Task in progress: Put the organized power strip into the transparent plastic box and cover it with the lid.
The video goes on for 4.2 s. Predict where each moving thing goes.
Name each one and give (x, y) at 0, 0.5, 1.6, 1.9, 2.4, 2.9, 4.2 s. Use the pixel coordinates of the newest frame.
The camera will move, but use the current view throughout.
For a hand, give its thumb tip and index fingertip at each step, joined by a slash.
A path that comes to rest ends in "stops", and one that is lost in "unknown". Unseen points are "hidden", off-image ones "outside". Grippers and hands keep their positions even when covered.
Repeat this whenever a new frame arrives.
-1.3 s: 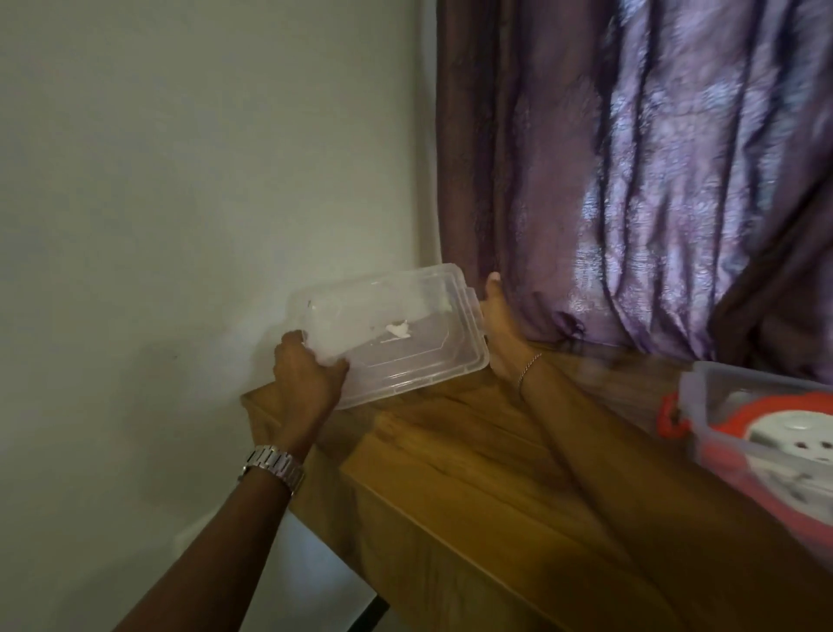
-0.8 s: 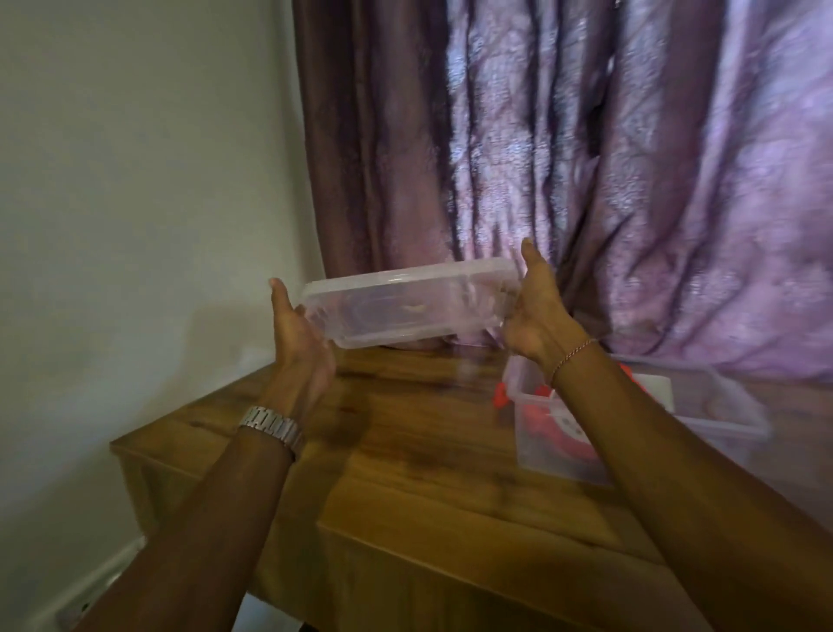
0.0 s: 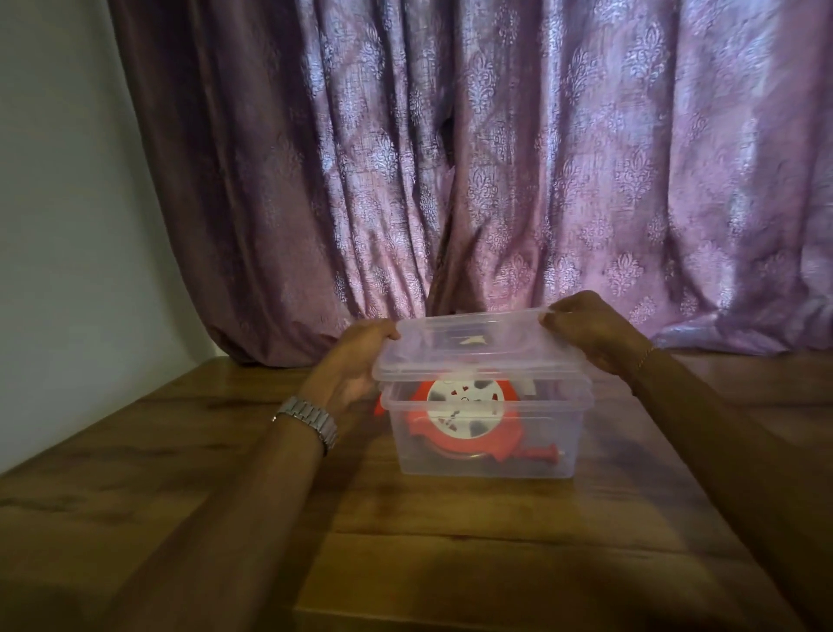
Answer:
transparent plastic lid: (479, 345) (481, 370) (483, 376) (481, 375) (481, 376) (482, 375) (132, 405)
transparent plastic box with red latches: (485, 424) (485, 424) (485, 424) (485, 424) (485, 424) (484, 428) (158, 451)
red and white round power strip reel: (466, 410) (466, 410) (466, 410) (466, 410) (466, 410) (466, 410) (142, 437)
left hand: (397, 342)/(407, 336) (397, 366)/(410, 358) (410, 366)/(411, 383) (403, 369)/(387, 387) (402, 367)/(369, 383) (399, 367)/(377, 368) (14, 423)/outside
right hand: (544, 317)/(545, 331) (553, 344)/(560, 363) (548, 352)/(548, 393) (548, 351)/(568, 386) (551, 349)/(593, 365) (545, 350)/(591, 368) (213, 362)/(223, 356)

